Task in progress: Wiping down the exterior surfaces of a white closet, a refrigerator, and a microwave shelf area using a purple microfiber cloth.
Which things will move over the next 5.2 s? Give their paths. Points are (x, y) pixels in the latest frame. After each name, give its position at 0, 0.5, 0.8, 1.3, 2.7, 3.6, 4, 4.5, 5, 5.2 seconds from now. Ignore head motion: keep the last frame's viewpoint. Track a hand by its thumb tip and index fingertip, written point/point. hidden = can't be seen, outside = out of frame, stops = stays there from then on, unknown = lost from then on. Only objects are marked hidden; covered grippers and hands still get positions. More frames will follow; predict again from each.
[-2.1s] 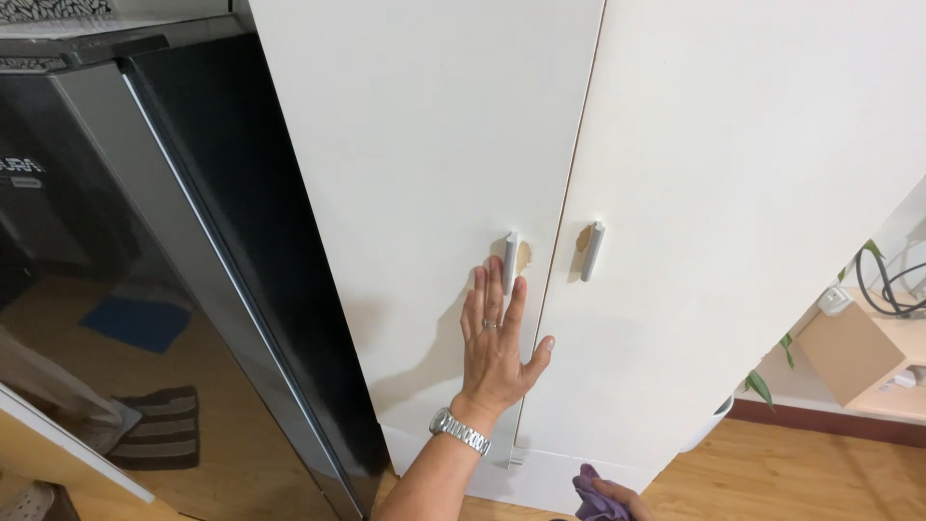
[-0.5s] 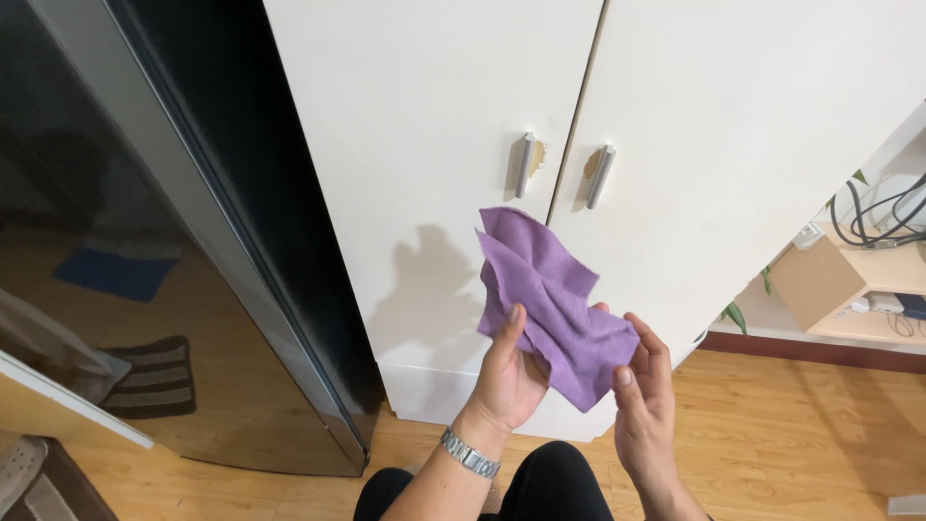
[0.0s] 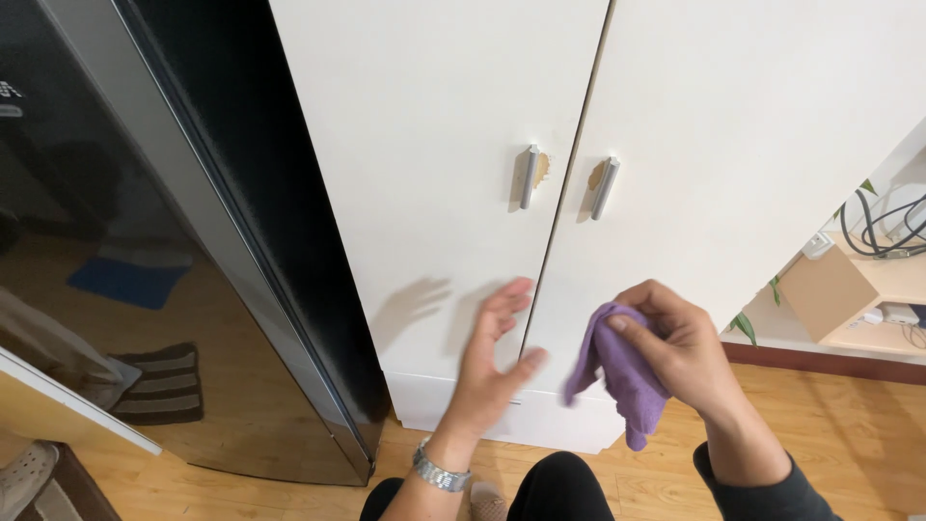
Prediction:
purple microfiber cloth: (622, 369) (583, 368) (528, 403) (544, 369) (548, 371) (512, 63) (502, 89) (338, 14) outside (640, 26)
left hand: (546, 350)/(525, 287) (543, 318)/(556, 312) (557, 328)/(561, 324) (499, 307)/(498, 316) (498, 334)/(505, 333) outside (558, 111)/(543, 41) outside (600, 15)/outside (692, 51)/outside
right hand: (613, 319)/(614, 318) (613, 322)/(604, 302) (545, 364)/(538, 337) (582, 380)/(567, 361) (584, 334)/(575, 331) (700, 52)/(687, 9) (700, 58)/(687, 11) (707, 53)/(692, 11) (811, 55)/outside (811, 54)/outside

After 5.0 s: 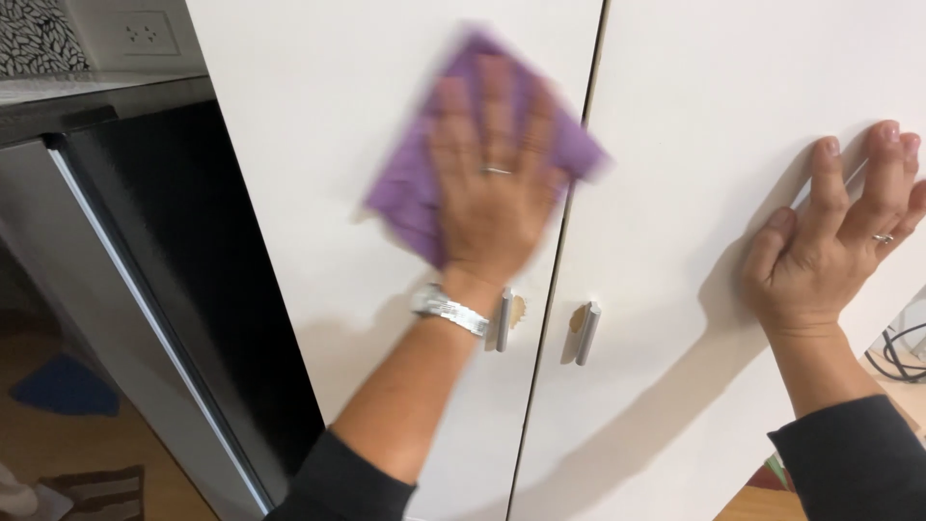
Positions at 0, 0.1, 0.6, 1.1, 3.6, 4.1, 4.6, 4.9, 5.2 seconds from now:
purple microfiber cloth: (482, 152) (610, 180) (546, 145) (303, 238) (344, 345) (441, 220) (402, 311) (577, 211) (591, 286)
left hand: (568, 168)/(537, 95) (667, 206)/(705, 154) (617, 152)/(628, 89) (331, 225)/(290, 184) (359, 348)/(337, 311) (509, 232)/(501, 170) (444, 312)/(448, 269) (633, 214)/(631, 152) (617, 314)/(615, 272)

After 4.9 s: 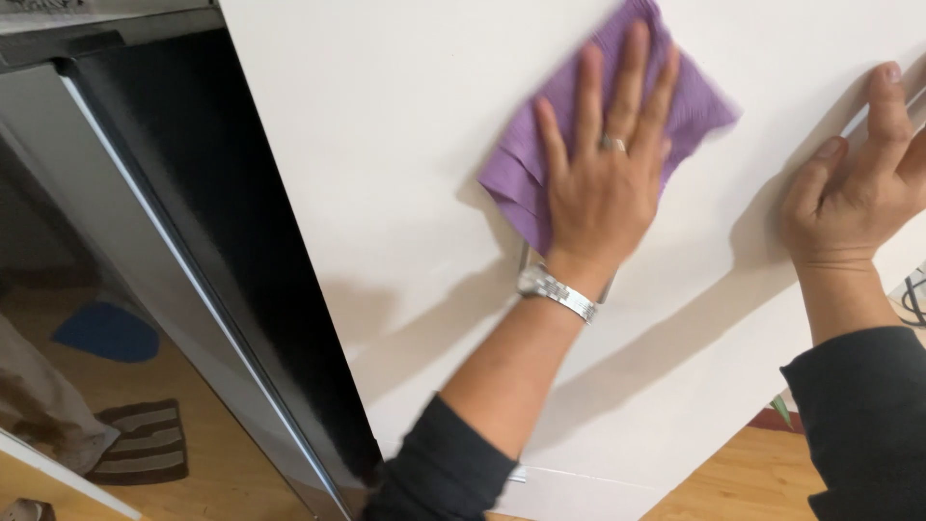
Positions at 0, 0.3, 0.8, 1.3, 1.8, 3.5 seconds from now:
purple microfiber cloth: (605, 130) (614, 211) (595, 131) (572, 265) (597, 204) (450, 284)
left hand: (664, 133)/(668, 62) (639, 239)/(640, 195) (626, 149)/(657, 94) (572, 307)/(597, 261) (582, 244)/(621, 192) (469, 290)/(445, 256)

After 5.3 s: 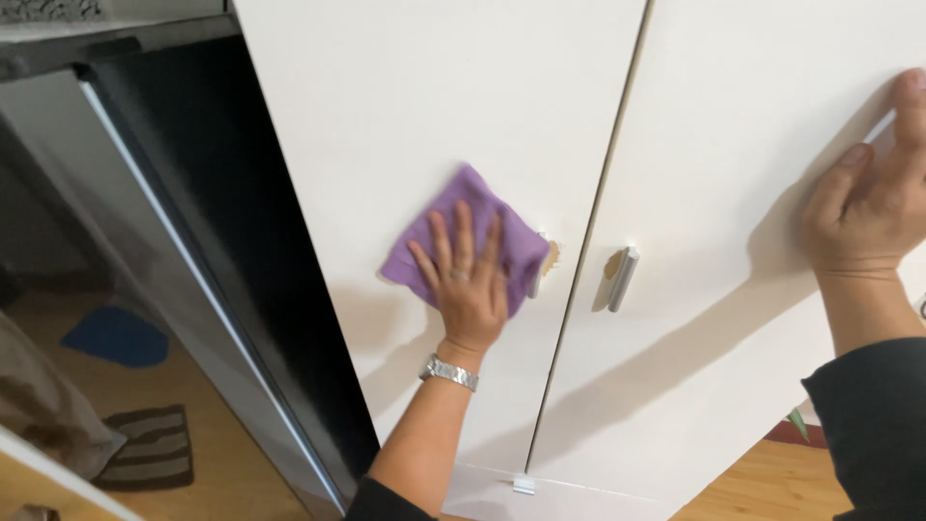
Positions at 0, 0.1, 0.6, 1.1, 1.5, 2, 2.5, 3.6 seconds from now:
purple microfiber cloth: (466, 246) (471, 270) (363, 304) (460, 101) (644, 142) (363, 208) (367, 277) (347, 309)
left hand: (491, 268)/(486, 221) (503, 288)/(508, 255) (372, 310)/(353, 279) (530, 129)/(520, 58) (674, 188)/(755, 140) (404, 228)/(380, 170) (348, 266)/(343, 245) (344, 312)/(318, 281)

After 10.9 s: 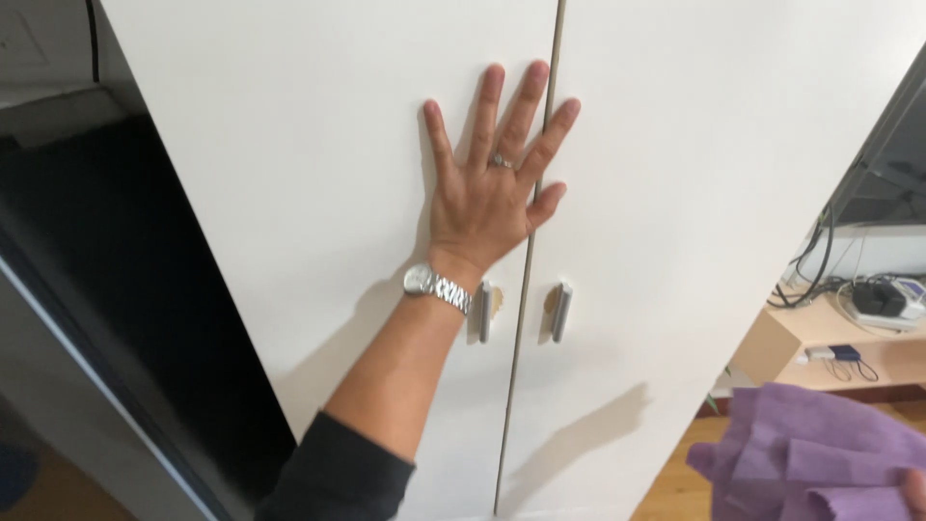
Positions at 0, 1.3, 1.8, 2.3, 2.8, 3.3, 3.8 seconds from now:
purple microfiber cloth: hidden (651, 376) (692, 229) (692, 226) (709, 344) (569, 329) (608, 411)
left hand: (567, 170)/(576, 98) (564, 197)/(543, 121) (570, 196)/(545, 120) (568, 194)/(536, 122) (557, 192)/(555, 133) (560, 189)/(575, 139) (564, 193)/(572, 141)

